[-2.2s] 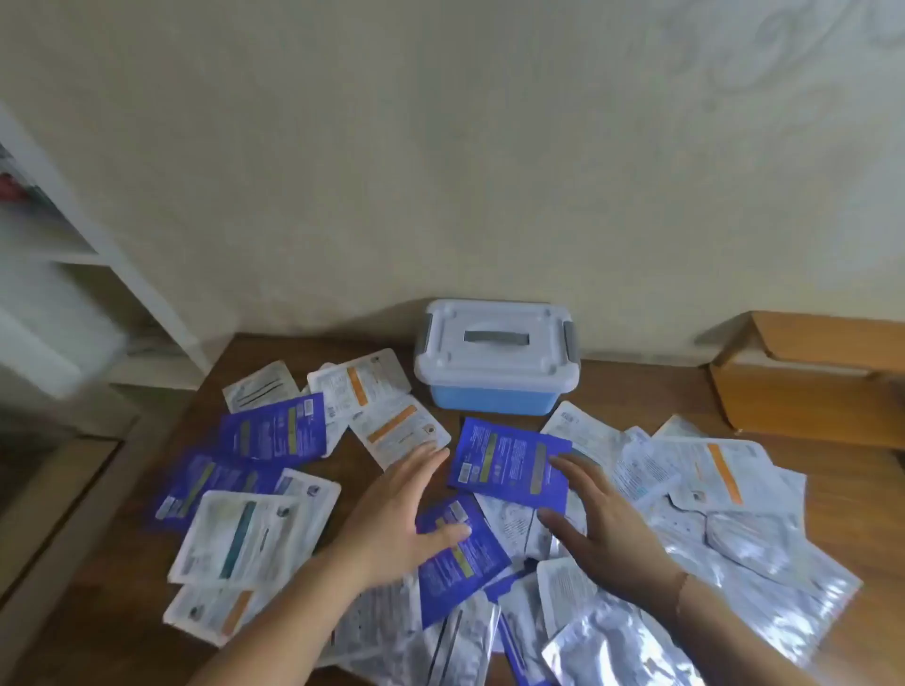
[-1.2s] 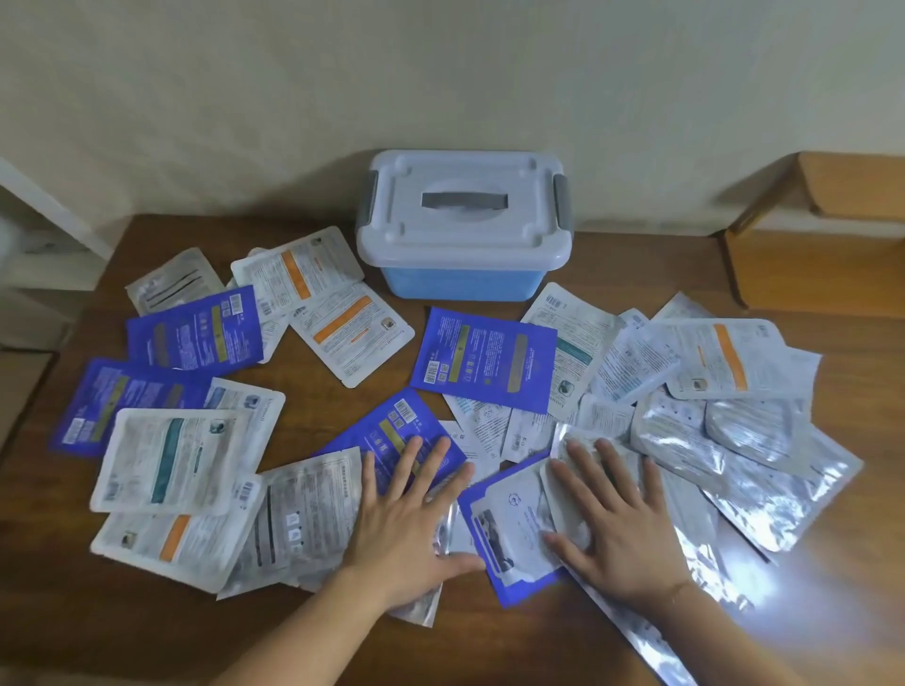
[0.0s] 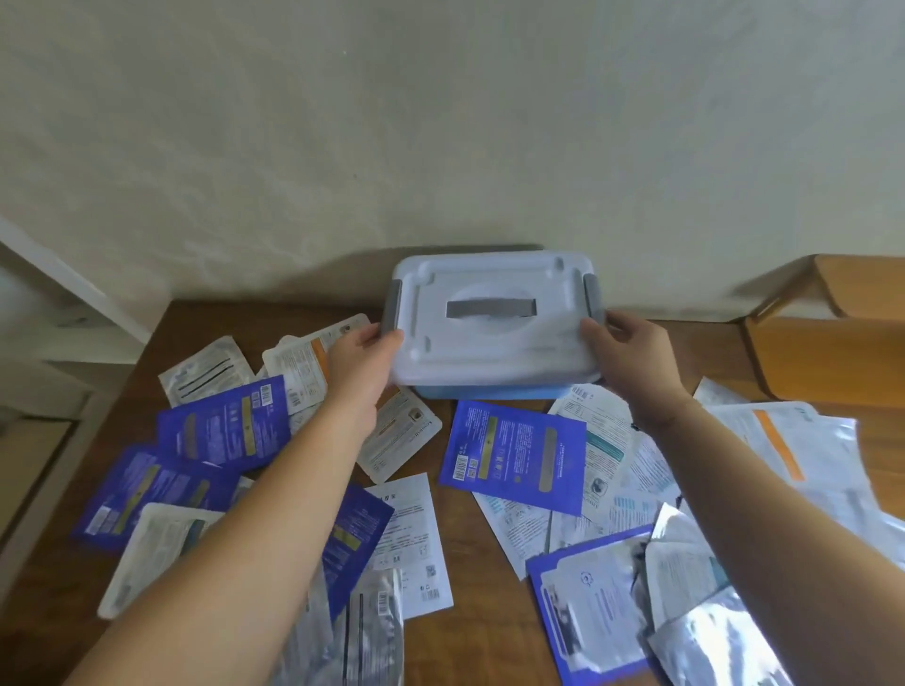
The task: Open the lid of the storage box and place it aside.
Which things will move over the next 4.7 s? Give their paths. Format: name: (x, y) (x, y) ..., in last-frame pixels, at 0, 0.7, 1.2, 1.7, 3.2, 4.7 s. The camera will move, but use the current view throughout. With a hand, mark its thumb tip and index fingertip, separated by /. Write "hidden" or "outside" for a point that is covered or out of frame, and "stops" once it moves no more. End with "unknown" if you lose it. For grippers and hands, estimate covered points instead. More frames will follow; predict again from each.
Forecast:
white box lid with grey handle: (492, 317) (430, 589) (484, 624) (550, 545) (525, 471) (548, 453)
blue plastic storage box: (492, 390) (434, 608) (482, 633) (546, 564) (517, 496) (532, 520)
purple floral mask packet: (594, 605) (586, 671) (637, 582) (669, 546) stops
purple floral mask packet: (515, 454) (515, 454) (576, 398) (642, 395) stops
left hand: (400, 333)/(395, 324) (304, 569)/(317, 561) (358, 575)/(370, 563) (509, 410)/(514, 406) (392, 458)/(398, 480) (393, 436)/(386, 405)
right hand: (583, 324)/(578, 323) (547, 606)/(543, 525) (571, 502)/(573, 444) (624, 590)/(608, 529) (624, 428)/(619, 438) (658, 447)/(651, 440)

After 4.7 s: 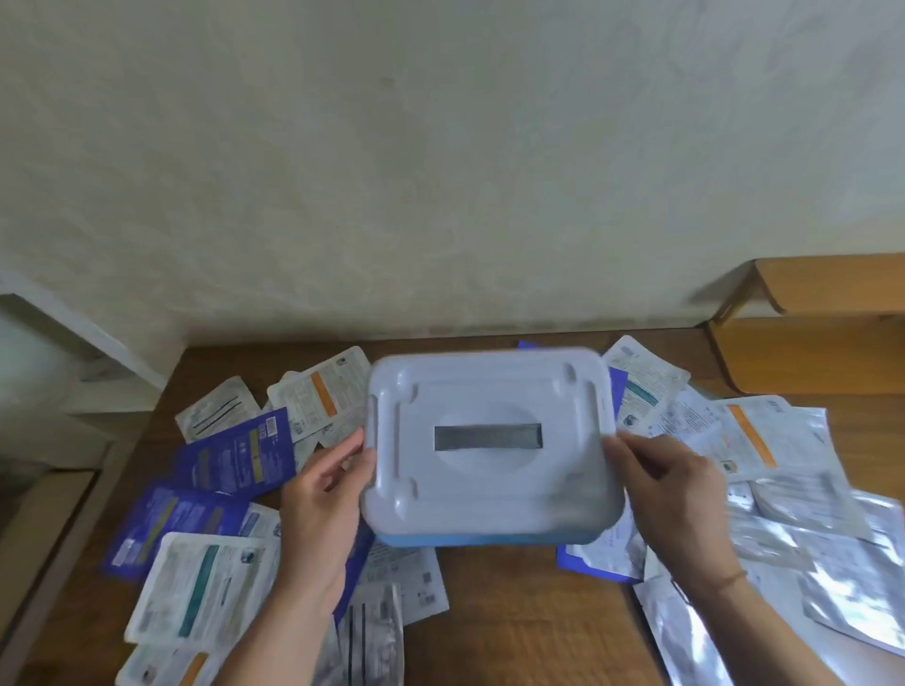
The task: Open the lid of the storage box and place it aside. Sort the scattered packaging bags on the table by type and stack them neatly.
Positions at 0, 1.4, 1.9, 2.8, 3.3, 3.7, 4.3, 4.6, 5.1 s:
white box lid with grey handle: (489, 443) outside outside outside stops
blue plastic storage box: (484, 535) (484, 535) (489, 465) (472, 427) stops
purple floral mask packet: (601, 556) (601, 556) (601, 556) (604, 532) (580, 576) (547, 623) (516, 671) outside outside
silver bird's nest mask packet: (368, 639) (368, 639) (368, 639) (361, 664) (361, 626) stops
left hand: (374, 446)/(367, 419) outside (430, 547)/(415, 467) (428, 613)/(437, 576) outside/(547, 605) (494, 617)/(496, 608) (526, 590)/(520, 556) (517, 608)/(514, 577) outside/(516, 668)
right hand: (608, 439)/(605, 435) outside (548, 547)/(571, 466) (582, 518)/(590, 468) (590, 527)/(596, 528) (636, 636)/(628, 600) outside outside outside

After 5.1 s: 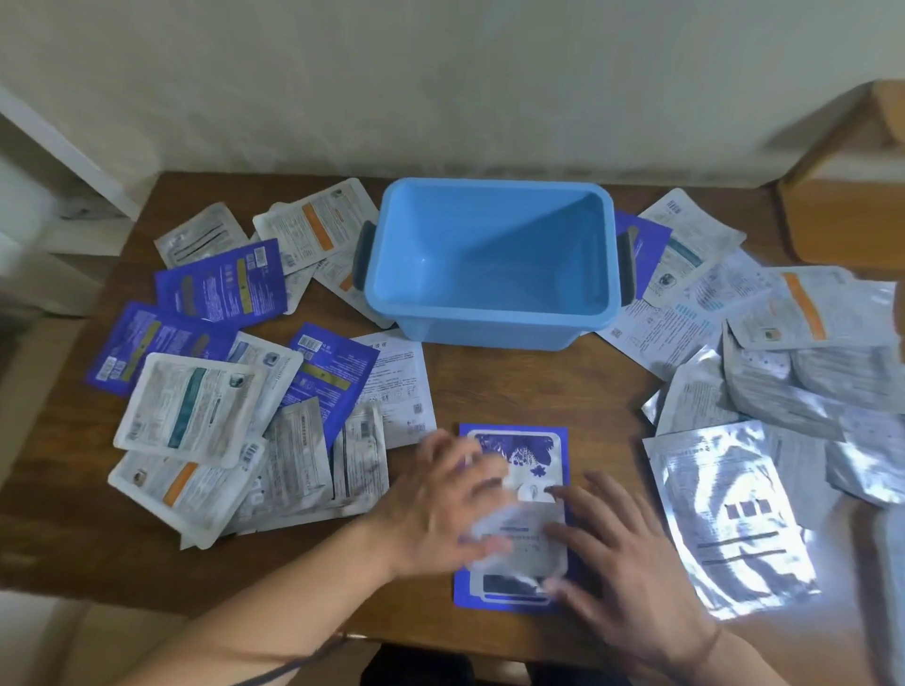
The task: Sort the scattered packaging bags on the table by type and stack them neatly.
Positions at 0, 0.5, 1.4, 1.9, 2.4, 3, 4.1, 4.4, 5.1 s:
purple floral mask packet: (512, 516) (508, 468) (511, 557) (484, 548) stops
purple floral mask packet: (645, 248) (645, 248) (645, 248) (645, 248) (628, 276) (674, 379) (546, 565) (516, 580) (516, 556)
left hand: (510, 553)/(510, 500) (474, 535)/(494, 506) (506, 587)/(500, 477) (487, 545)/(517, 477) (613, 434)/(608, 357) (650, 360)/(670, 377) (431, 486)/(494, 494) (487, 544)/(487, 499) (474, 507)/(477, 492)
right hand: (541, 571)/(545, 524) (582, 457)/(560, 437) (534, 593)/(545, 505) (556, 554)/(546, 500) (604, 293)/(622, 242) (715, 399)/(715, 412) (593, 538)/(574, 551) (591, 540)/(571, 532) (549, 504)/(573, 446)

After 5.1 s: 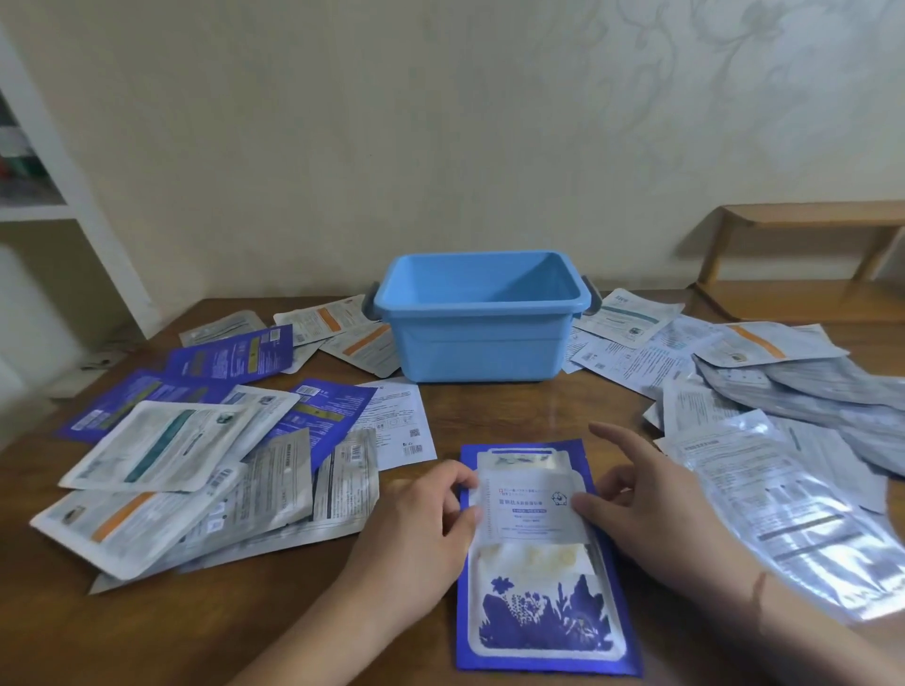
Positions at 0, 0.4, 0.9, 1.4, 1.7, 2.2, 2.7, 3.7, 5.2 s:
purple floral mask packet: (540, 554) (537, 554) (504, 544) stops
purple floral mask packet: (320, 413) (320, 413) (320, 413) (306, 427) (308, 438) (415, 490) (462, 427) (537, 536) (560, 607)
left hand: (482, 498)/(484, 478) (505, 561)/(482, 476) (366, 466)/(347, 402) (275, 500)/(285, 438) (282, 507)/(290, 451) (349, 469)/(394, 458) (404, 387)/(441, 390) (476, 465)/(458, 407) (157, 373)/(162, 366)
right hand: (570, 496)/(580, 422) (558, 518)/(559, 471) (469, 460)/(481, 457) (345, 394)/(360, 394) (348, 410)/(364, 416) (479, 518)/(471, 503) (510, 506)/(473, 504) (574, 516)/(619, 578) (307, 433)/(339, 414)

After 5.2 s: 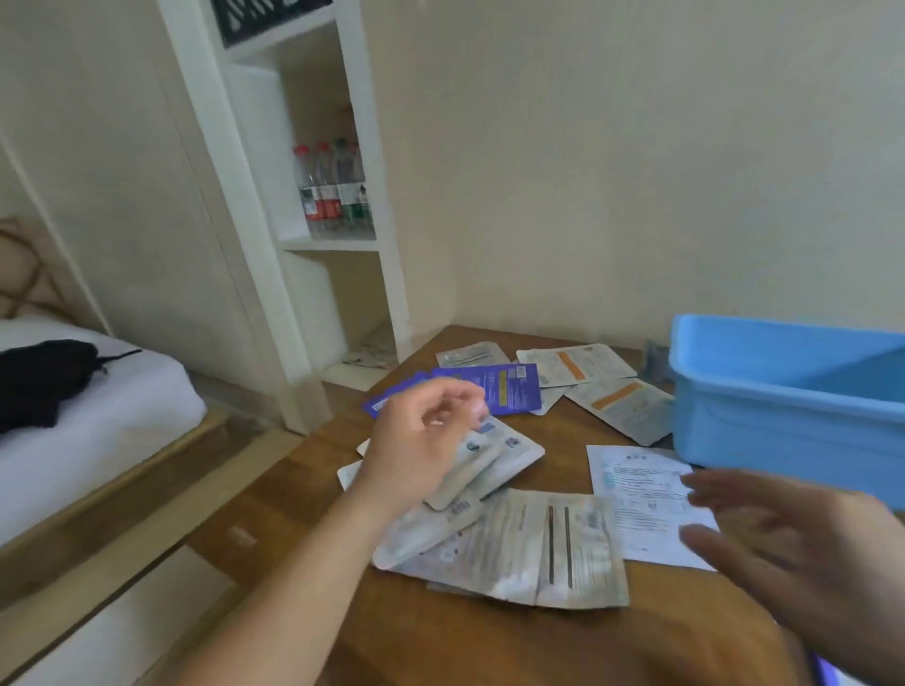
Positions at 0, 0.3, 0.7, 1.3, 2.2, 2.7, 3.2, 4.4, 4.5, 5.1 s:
purple floral mask packet: (396, 396) (428, 397) (437, 402) (487, 340) outside outside outside hidden hidden outside
purple floral mask packet: (492, 388) (492, 388) (492, 388) (492, 388) (492, 388) (492, 388) (492, 388) (482, 385) (492, 385) (599, 466)
left hand: (485, 406)/(488, 401) (394, 401)/(379, 390) (397, 404)/(383, 390) (437, 339)/(438, 331) (757, 570)/(721, 478) (870, 663)/(836, 537) (864, 661)/(838, 544) (513, 396)/(516, 403) (514, 390)/(536, 426) (552, 434)/(558, 428)
right hand: (691, 531)/(691, 507) (489, 403)/(499, 416) (480, 405)/(482, 411) (548, 340)/(543, 358) outside outside outside (530, 400)/(536, 402) (533, 401)/(537, 402) (623, 528)/(617, 525)

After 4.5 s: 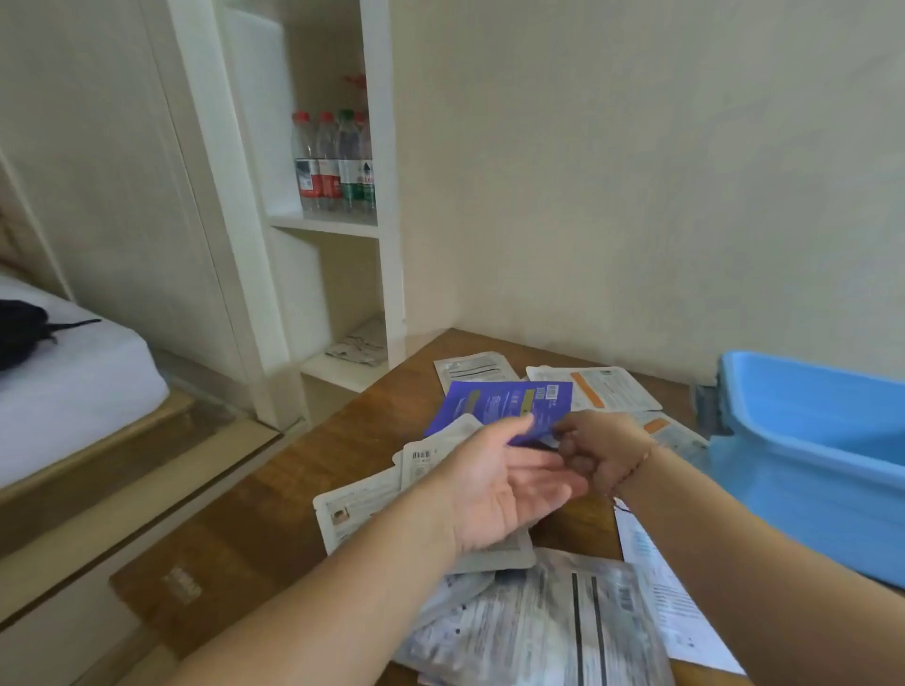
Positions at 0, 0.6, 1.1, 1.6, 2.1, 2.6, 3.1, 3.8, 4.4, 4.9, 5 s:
purple floral mask packet: (502, 407) (641, 532) outside outside outside outside stops
silver bird's nest mask packet: (573, 622) (573, 622) (573, 622) (573, 622) (573, 622) (573, 622) (573, 622) (550, 622) (514, 597) (547, 586) (546, 601)
white packet with teal stripe: (438, 474) (438, 474) (438, 474) (438, 474) (438, 474) (438, 474) (438, 474) (438, 474) (428, 445) (416, 484) (416, 484)
white packet with orange stripe: (361, 523) (361, 523) (361, 523) (361, 523) (361, 523) (361, 523) (361, 523) (363, 524) (349, 465) (344, 519) (344, 519)
left hand: (540, 425)/(562, 471) (583, 483)/(590, 476) (755, 505)/(891, 635) outside outside outside outside (455, 608)/(452, 536) (419, 521)/(429, 476) (479, 618)/(503, 548) (503, 604)/(509, 558)
right hand: (550, 432)/(556, 434) (690, 636)/(677, 626) outside outside outside outside unknown

